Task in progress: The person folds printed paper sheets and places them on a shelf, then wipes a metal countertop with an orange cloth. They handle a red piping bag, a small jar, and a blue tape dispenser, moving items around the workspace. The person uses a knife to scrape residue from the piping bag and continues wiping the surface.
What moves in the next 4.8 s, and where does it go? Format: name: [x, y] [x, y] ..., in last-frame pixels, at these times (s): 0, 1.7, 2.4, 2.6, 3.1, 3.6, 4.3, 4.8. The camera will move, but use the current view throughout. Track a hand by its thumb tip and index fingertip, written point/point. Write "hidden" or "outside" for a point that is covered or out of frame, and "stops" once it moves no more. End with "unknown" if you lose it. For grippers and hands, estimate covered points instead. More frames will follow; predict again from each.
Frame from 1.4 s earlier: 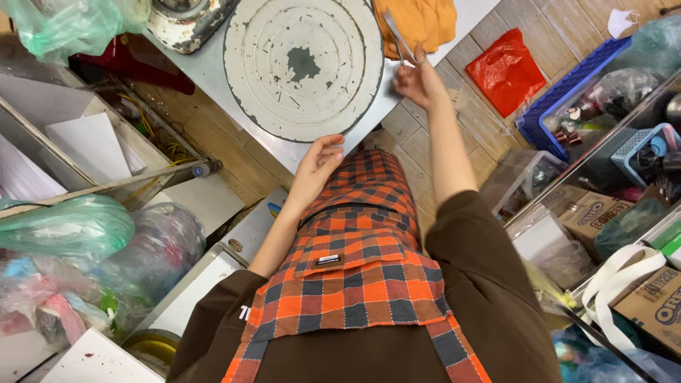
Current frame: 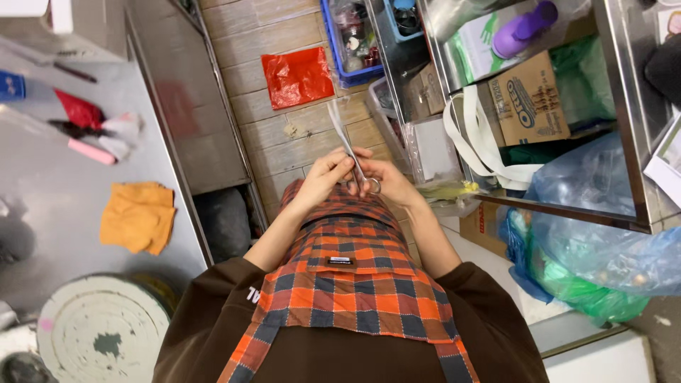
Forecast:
orange cloth: [138, 217] [138, 217] [138, 217] [138, 217] [138, 217] [124, 214] [5, 182] [98, 222]
left hand: [354, 162]/[370, 159] outside [327, 156]/[321, 147] [261, 199]/[257, 199] [258, 379]/[245, 378] [136, 376]/outside [116, 348]/[90, 357] [117, 347]/[90, 359]
right hand: [363, 187]/[349, 178] [441, 96]/[437, 80] [359, 137]/[307, 155] [301, 217]/[289, 199] [218, 231]/[203, 210] [148, 237]/[102, 223] [41, 192]/outside [149, 213]/[122, 233]

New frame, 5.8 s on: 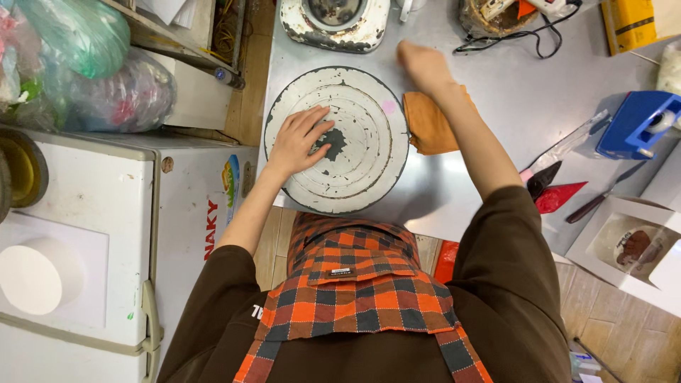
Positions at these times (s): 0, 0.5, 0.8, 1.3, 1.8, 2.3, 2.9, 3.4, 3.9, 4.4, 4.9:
orange cloth: [434, 121] [434, 121] [434, 121] [434, 121] [434, 121] [434, 121] [434, 121] [434, 121] [448, 101] [410, 57] [433, 200]
chipped white cake turntable: [336, 140] [333, 139] [332, 141] [332, 141] [332, 141] [332, 141] [332, 141] [332, 141] [337, 140] [339, 134] [356, 128]
thin wooden skewer: [395, 76] [411, 91] [278, 132] [120, 104] [106, 85] [162, 124] hidden hidden hidden hidden hidden
left hand: [327, 144]/[331, 122] [324, 140]/[325, 123] [291, 137]/[295, 122] [203, 139]/[209, 135] [183, 103]/[194, 112] [212, 99]/[229, 102] [209, 23]/[223, 2] [304, 62]/[309, 27] [294, 140]/[275, 104] [293, 120]/[284, 92] [305, 119]/[303, 113]
right hand: [405, 57]/[404, 53] [450, 42]/[456, 43] [312, 81]/[324, 81] [158, 82]/[151, 48] [152, 102]/[150, 90] [202, 113]/[182, 95] [272, 136]/[244, 102] [368, 193]/[369, 173] [417, 112]/[455, 90] [399, 93]/[400, 55] [421, 234]/[422, 197]

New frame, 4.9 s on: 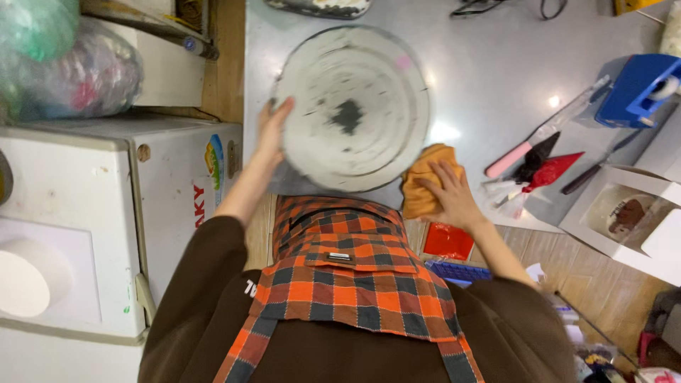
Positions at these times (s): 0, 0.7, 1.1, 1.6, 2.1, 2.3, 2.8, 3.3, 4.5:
orange cloth: [431, 181] [350, 182] [310, 130] [264, 47] [292, 173] [388, 199] [250, 161] [344, 195] [359, 172]
chipped white cake turntable: [350, 111] [398, 105] stops
clear plastic sheet with red tab: hidden [285, 97] [277, 86] [91, 129] [127, 121] [162, 84] [149, 92] [180, 66] [239, 79]
left hand: [292, 101]/[289, 93] [258, 93]/[242, 83] [257, 81]/[250, 88] [97, 143]/[102, 155] [132, 130]/[133, 139] [159, 110]/[159, 120] [147, 117]/[146, 128] [171, 97]/[168, 107] [225, 96]/[221, 105]
right hand: [419, 216]/[420, 178] [331, 180]/[346, 158] [294, 133]/[316, 105] [262, 68]/[262, 38] [297, 188]/[294, 168] [383, 207]/[401, 195] [251, 174]/[248, 159] [342, 212]/[350, 192] [357, 179]/[370, 160]

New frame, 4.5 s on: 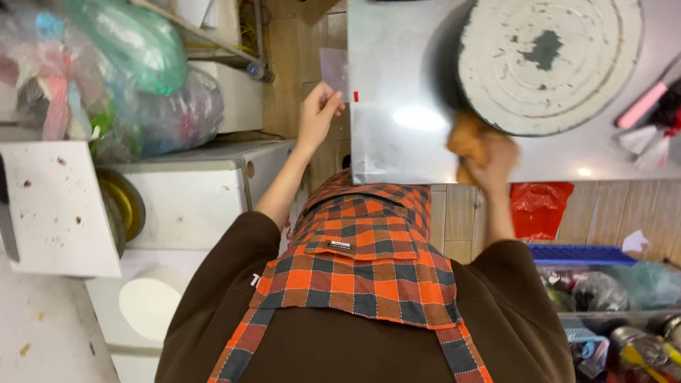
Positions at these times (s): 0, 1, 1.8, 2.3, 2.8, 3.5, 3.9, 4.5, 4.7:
orange cloth: [473, 145] [432, 184] [560, 116] [554, 13] [510, 145] [542, 205] [554, 70] [480, 88] [481, 140]
chipped white cake turntable: [549, 48] [549, 48] [431, 129] [437, 121] [433, 120] [427, 132] [414, 127] [408, 126] [405, 128]
clear plastic sheet with red tab: [351, 72] [438, 24] stops
left hand: [339, 92]/[334, 101] [458, 91]/[459, 85] [357, 134]/[347, 123] [355, 130]/[349, 126] [355, 123]/[348, 119] [358, 121]/[354, 114] [339, 127]/[336, 122] [337, 119]/[335, 119] [338, 110]/[335, 109]
right hand: [466, 155]/[479, 132] [424, 198]/[420, 180] [549, 116]/[577, 95] [547, 5]/outside [499, 158]/[488, 141] [553, 208]/[557, 190] [566, 65]/[580, 45] [472, 93]/[462, 80] [467, 138]/[462, 119]

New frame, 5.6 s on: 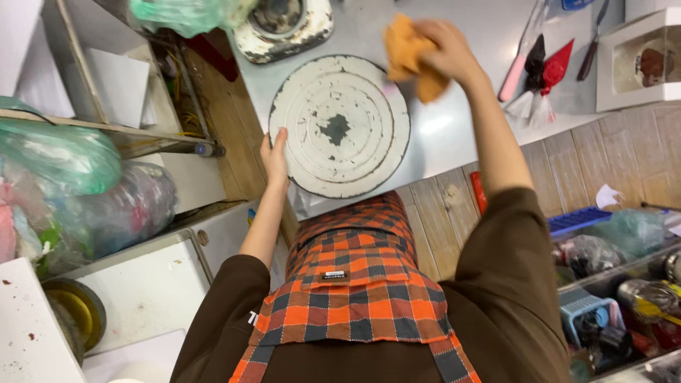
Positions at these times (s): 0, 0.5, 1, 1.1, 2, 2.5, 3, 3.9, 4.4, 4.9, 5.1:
orange cloth: [415, 60] [396, 31] stops
chipped white cake turntable: [338, 128] [349, 120] [369, 106] stops
blue tape dispenser: [578, 3] [578, 3] outside outside [575, 4] [513, 206] outside outside outside outside hidden
left hand: [283, 131]/[277, 130] [288, 137]/[282, 136] [284, 140]/[268, 136] [283, 149]/[265, 145] [290, 145]/[275, 133] [419, 240]/[423, 183] outside outside unknown
right hand: [424, 59]/[415, 37] [413, 102]/[407, 86] outside outside [581, 14]/[583, 20] [508, 247]/[530, 230] outside outside outside outside outside

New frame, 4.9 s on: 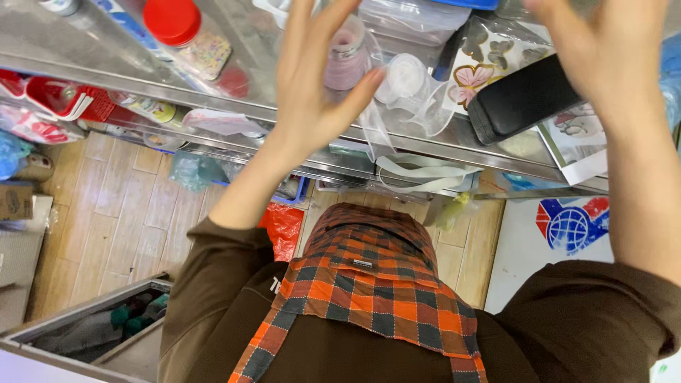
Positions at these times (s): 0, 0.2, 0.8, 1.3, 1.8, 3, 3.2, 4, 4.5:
left hand: [375, 75]/[350, 14] [356, 128]/[342, 91] [461, 229]/[479, 215] [492, 243]/[489, 221] outside outside outside outside outside
right hand: [552, 18]/outside [524, 139]/[534, 97] [545, 199]/[588, 155] [547, 230]/[554, 209] [489, 310]/[485, 312] outside outside outside outside

